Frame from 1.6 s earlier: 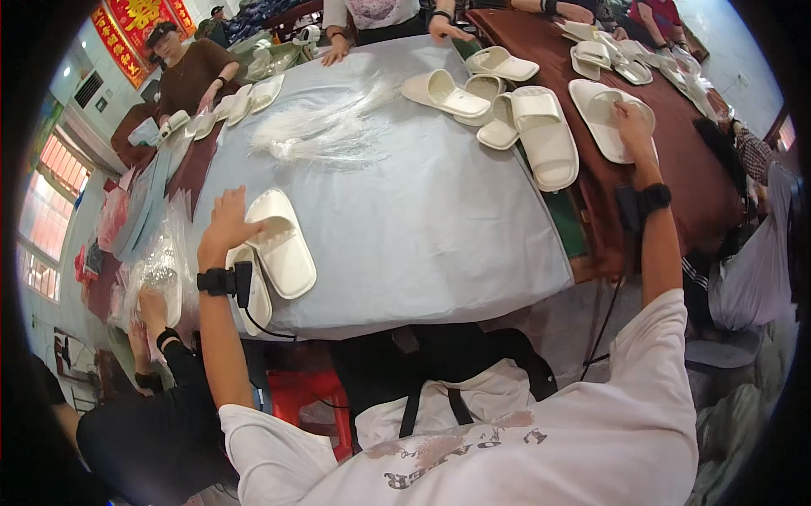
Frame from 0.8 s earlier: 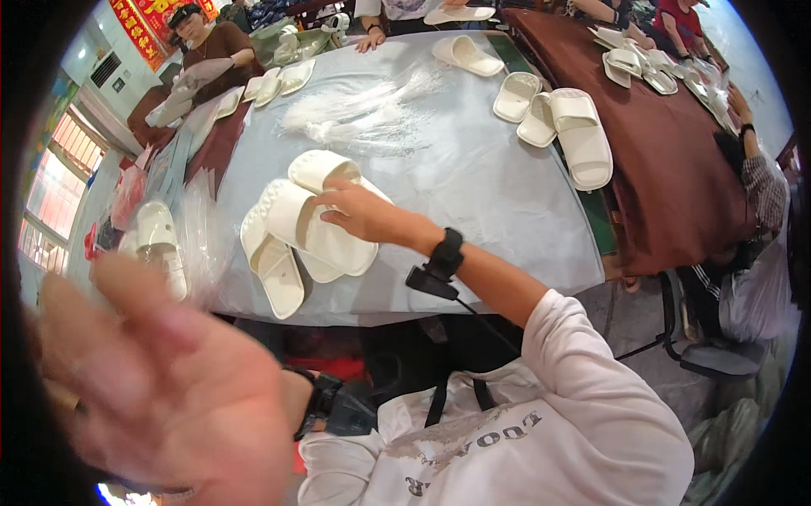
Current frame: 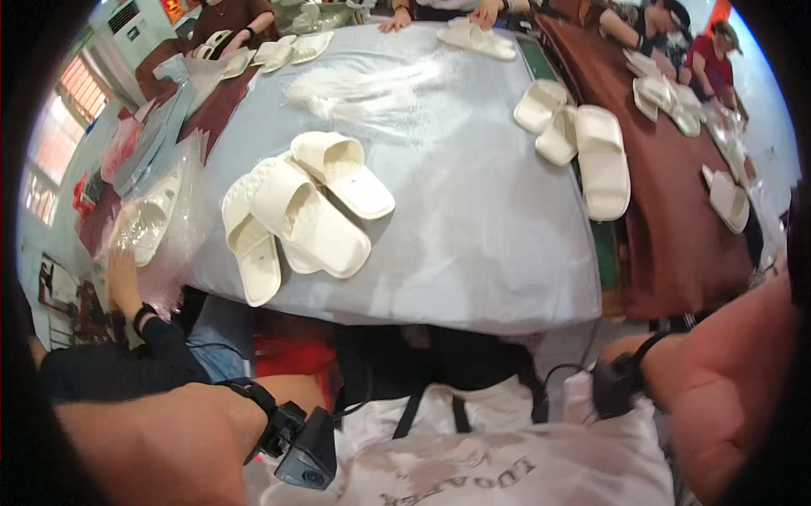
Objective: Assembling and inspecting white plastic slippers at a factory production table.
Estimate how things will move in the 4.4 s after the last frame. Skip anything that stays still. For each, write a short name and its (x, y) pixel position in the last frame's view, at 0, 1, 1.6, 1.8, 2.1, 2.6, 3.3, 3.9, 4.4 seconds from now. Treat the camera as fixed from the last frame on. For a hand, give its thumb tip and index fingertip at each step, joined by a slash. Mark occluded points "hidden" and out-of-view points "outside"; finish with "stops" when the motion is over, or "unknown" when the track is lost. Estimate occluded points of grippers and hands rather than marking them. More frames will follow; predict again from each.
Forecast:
white slipper: (559, 135) (559, 135) (566, 119) (571, 118) (524, 144) (532, 214) (518, 211) (274, 158) (260, 187)
white slipper: (540, 105) (540, 105) (540, 105) (540, 105) (540, 105) (484, 142) (456, 180) (226, 135) (227, 180)
left hand: (286, 502)/(210, 318) (268, 477)/(215, 310) unknown
right hand: (717, 362)/(757, 261) (697, 222)/(700, 190) (541, 117)/(558, 108) (541, 118)/(541, 109) (509, 162)/(506, 146) (511, 241)/(509, 199) (560, 192)/(546, 164) (512, 155)/(508, 149) (446, 122)/(449, 117)

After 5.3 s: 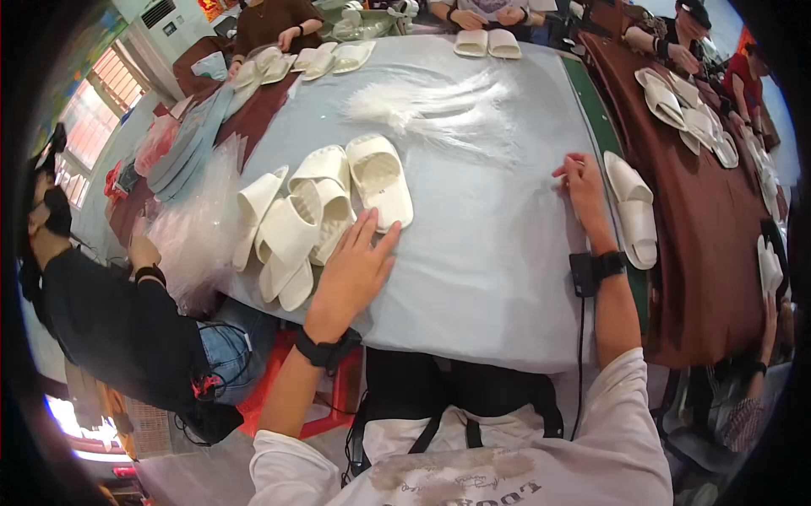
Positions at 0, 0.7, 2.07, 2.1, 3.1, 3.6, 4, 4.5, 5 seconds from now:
white slipper: (636, 221) (636, 221) (630, 232) (627, 230) (539, 245) (526, 245) (521, 224) (518, 251) (472, 230)
white slipper: (626, 181) (626, 181) (632, 194) (629, 192) (541, 189) (524, 190) (525, 178) (549, 174) (529, 223)
left hand: (389, 260)/(397, 228) (497, 163)/(496, 151) (628, 195)/(614, 162) (629, 190)/(614, 158) (535, 220)/(527, 183) (535, 257)/(532, 208) (538, 253)/(524, 203) (530, 256)/(514, 192) (445, 226)/(451, 188)
right hand: (569, 157)/(566, 158) (542, 180)/(534, 183) (550, 161)/(552, 164) (550, 162)/(551, 163) (549, 162)/(547, 162) (519, 195)/(526, 170) (528, 185)/(545, 171) (567, 166)/(586, 157) (531, 201)/(540, 176)

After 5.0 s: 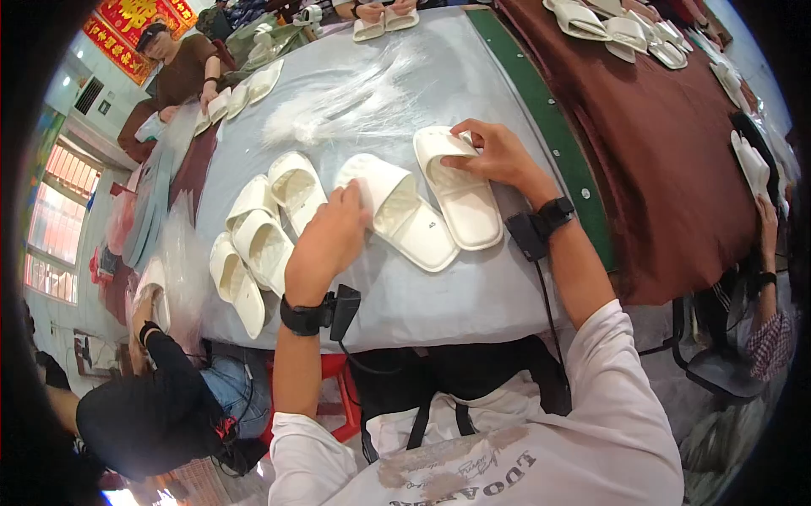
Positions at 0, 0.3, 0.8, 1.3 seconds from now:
white slipper: (398, 213) (404, 209) (381, 232) (399, 232)
white slipper: (457, 187) (462, 188) (434, 192) (422, 174)
left hand: (369, 217)/(366, 178) (391, 203)/(367, 166) (413, 164)/(396, 141) (385, 150)/(361, 150)
right hand: (453, 164)/(459, 136) (458, 165)/(457, 135) (445, 151)/(435, 139) (474, 118)/(465, 114)

